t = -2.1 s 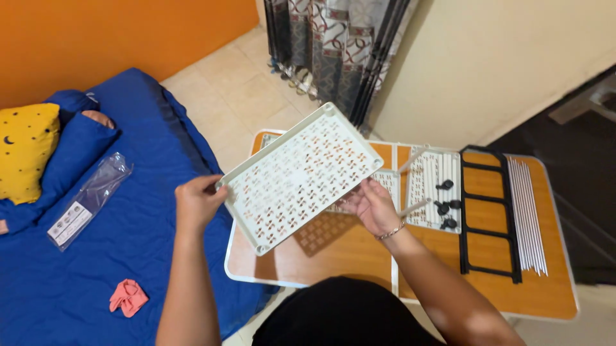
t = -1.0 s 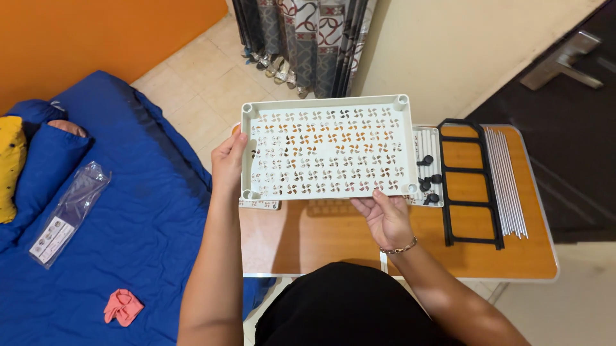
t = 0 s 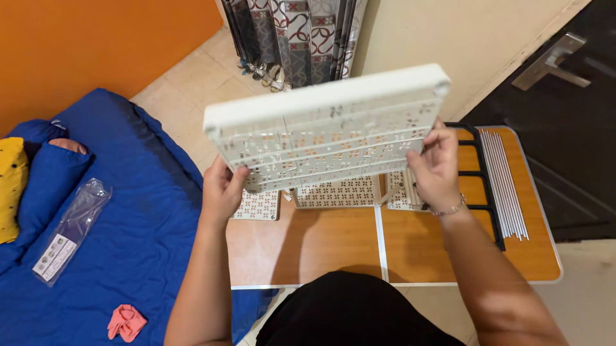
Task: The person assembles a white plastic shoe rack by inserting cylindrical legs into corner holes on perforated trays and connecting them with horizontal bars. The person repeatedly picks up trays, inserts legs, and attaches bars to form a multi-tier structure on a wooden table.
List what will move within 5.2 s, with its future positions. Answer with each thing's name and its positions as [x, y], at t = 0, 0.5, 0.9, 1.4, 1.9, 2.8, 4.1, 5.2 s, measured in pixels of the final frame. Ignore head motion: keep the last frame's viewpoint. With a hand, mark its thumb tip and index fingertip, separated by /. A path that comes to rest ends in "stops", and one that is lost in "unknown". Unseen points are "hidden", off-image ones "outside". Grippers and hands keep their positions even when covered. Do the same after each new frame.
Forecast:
white perforated tray: [327, 135] [360, 179] [380, 222] [311, 241] [364, 173] [355, 158] [240, 147] [252, 182]
left hand: [247, 166]/[246, 155] [274, 176]/[249, 142] [293, 223]/[281, 190] [242, 240]/[241, 236] [274, 166]/[267, 160] [261, 143]/[256, 143] [192, 189]/[190, 192] [238, 232]/[228, 224]
right hand: [411, 155]/[426, 140] [450, 177]/[456, 173] [459, 226]/[463, 229] [371, 228]/[377, 222] [453, 156]/[451, 167] [360, 217]/[362, 206] [364, 220]/[359, 218] [357, 219]/[354, 215]

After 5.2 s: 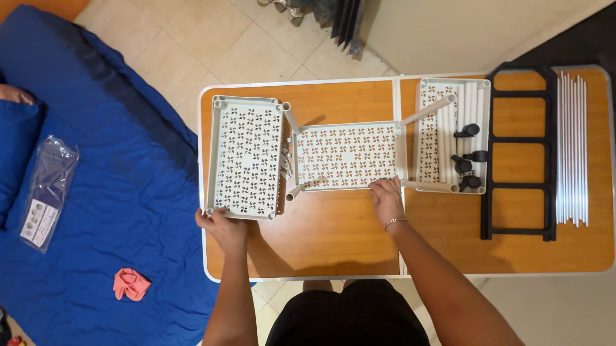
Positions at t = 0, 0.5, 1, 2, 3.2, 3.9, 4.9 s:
white perforated tray: [246, 159] [247, 158] [247, 158] [247, 158] [247, 158] [247, 158] [268, 171]
white perforated tray with four legs: [347, 157] [348, 166] [346, 167] [382, 165] [402, 162] [412, 171] [426, 185]
left hand: [237, 214]/[223, 207] [285, 219]/[286, 213] [301, 193]/[295, 190] [352, 213]/[352, 212] [392, 218]/[398, 227] [280, 225]/[277, 221] [273, 219]/[271, 216]
right hand: [373, 192]/[370, 187] [382, 194]/[374, 192] [370, 192]/[372, 198] [405, 174]/[416, 166] [403, 154]/[420, 139] [404, 188]/[417, 166] [400, 243]/[399, 222]

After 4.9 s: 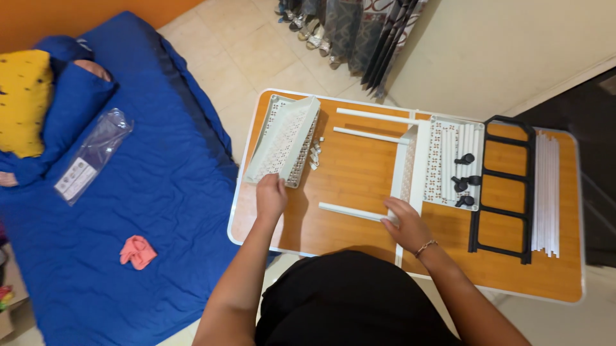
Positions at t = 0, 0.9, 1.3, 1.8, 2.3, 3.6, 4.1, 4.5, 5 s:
white perforated tray: [286, 141] [297, 141] [306, 147] [306, 144] [310, 144] [312, 149] [310, 156] stops
white perforated tray with four legs: [411, 173] [402, 167] [402, 166] [398, 160] [399, 163] [399, 167] [400, 169] [405, 163] [405, 164]
left hand: [280, 182]/[280, 180] [281, 190]/[283, 189] [290, 194]/[291, 193] [293, 193]/[293, 192] [297, 192]/[296, 192] [298, 196]/[302, 196] [304, 200]/[302, 200] [294, 146]/[291, 142] [323, 117]/[308, 103]
right hand: [383, 221]/[385, 203] [332, 203]/[333, 186] [322, 207]/[321, 192] [317, 202]/[316, 196] [317, 202]/[315, 196] [317, 206]/[313, 199] [321, 216]/[325, 202] [366, 148]/[368, 135] [356, 124]/[356, 104]

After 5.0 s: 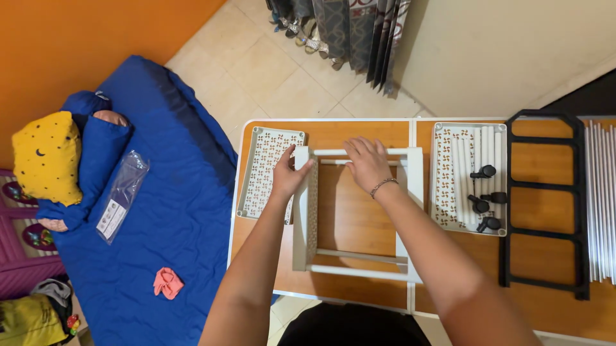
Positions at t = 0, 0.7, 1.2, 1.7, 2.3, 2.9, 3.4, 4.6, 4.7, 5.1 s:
white perforated tray: [305, 209] [295, 209] [296, 210] [297, 210] [297, 211] [303, 207] [302, 197] [308, 242] [308, 242] [309, 248]
white perforated tray with four legs: [411, 211] [405, 217] [404, 212] [403, 209] [399, 210] [404, 218] [408, 224] [429, 291] [429, 291] [435, 268]
left hand: [311, 164]/[295, 147] [305, 168]/[289, 140] [307, 167]/[292, 142] [304, 168]/[292, 143] [305, 168]/[291, 142] [312, 171]/[301, 154] [308, 175]/[297, 155] [283, 256]/[286, 230] [279, 231]/[278, 211] [302, 212]/[298, 191]
right hand: [349, 166]/[346, 145] [348, 156]/[340, 151] [343, 153]/[339, 148] [343, 152]/[337, 148] [341, 153]/[335, 147] [401, 169]/[413, 149] [414, 177]/[431, 150] [408, 260]/[415, 234] [382, 246]/[381, 218] [336, 220]/[332, 208]

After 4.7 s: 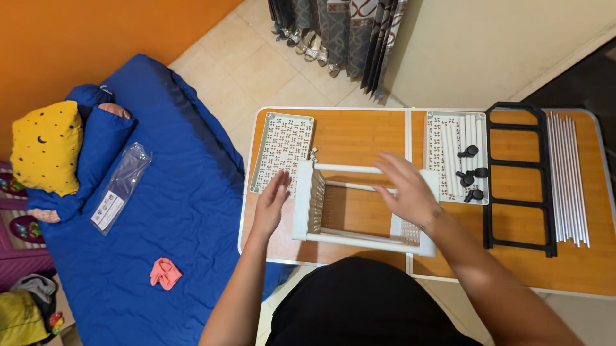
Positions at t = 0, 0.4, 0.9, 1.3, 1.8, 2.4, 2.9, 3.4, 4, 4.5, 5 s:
white perforated tray: [308, 200] [310, 201] [309, 199] [308, 200] [308, 201] [305, 201] [304, 176] [309, 191] [310, 193] stops
white perforated tray with four legs: [418, 217] [420, 205] [417, 201] [415, 199] [416, 202] [411, 206] [407, 178] [400, 196] [400, 195] [399, 187] [396, 189]
left hand: [283, 187]/[282, 172] [306, 169]/[302, 152] [305, 169]/[303, 155] [305, 169]/[302, 155] [307, 169]/[299, 155] [308, 156]/[314, 166] [298, 186]/[298, 174] [313, 210]/[304, 198] [304, 150]/[299, 143] [308, 152]/[307, 144] [308, 159]/[294, 149]
right hand: [377, 185]/[377, 160] [336, 172]/[332, 163] [336, 168]/[330, 162] [335, 167]/[328, 161] [340, 172]/[339, 147] [415, 159]/[401, 173] [410, 196]/[420, 163] [396, 223]/[417, 188] [347, 149]/[345, 130] [337, 143]/[333, 140] [342, 147]/[340, 129]

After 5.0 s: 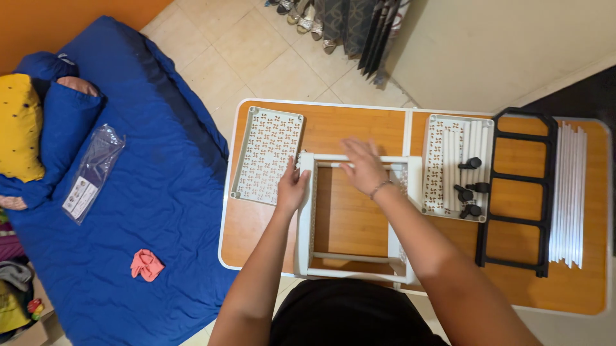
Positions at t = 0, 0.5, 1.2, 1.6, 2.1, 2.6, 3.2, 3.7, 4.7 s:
white perforated tray: [306, 214] [310, 217] [315, 220] [319, 204] [320, 188] [324, 192] [333, 197] [348, 197] [339, 195]
white perforated tray with four legs: [406, 217] [408, 233] [412, 240] [414, 227] [378, 224] [378, 219] [387, 218] hidden hidden
left hand: [307, 172]/[292, 159] [315, 221]/[313, 213] [316, 242]/[312, 227] [325, 257]/[323, 238] [361, 270]/[358, 251] [309, 230]/[300, 206] [296, 224]/[290, 205] [304, 218]/[299, 197] [296, 202]/[291, 187]
right hand: [347, 165]/[346, 144] [404, 212]/[427, 186] [405, 220]/[440, 192] [417, 218]/[429, 205] [395, 212]/[407, 202] [395, 211]/[408, 199] [400, 204]/[405, 187] [384, 217]/[395, 184] [420, 209]/[424, 201]

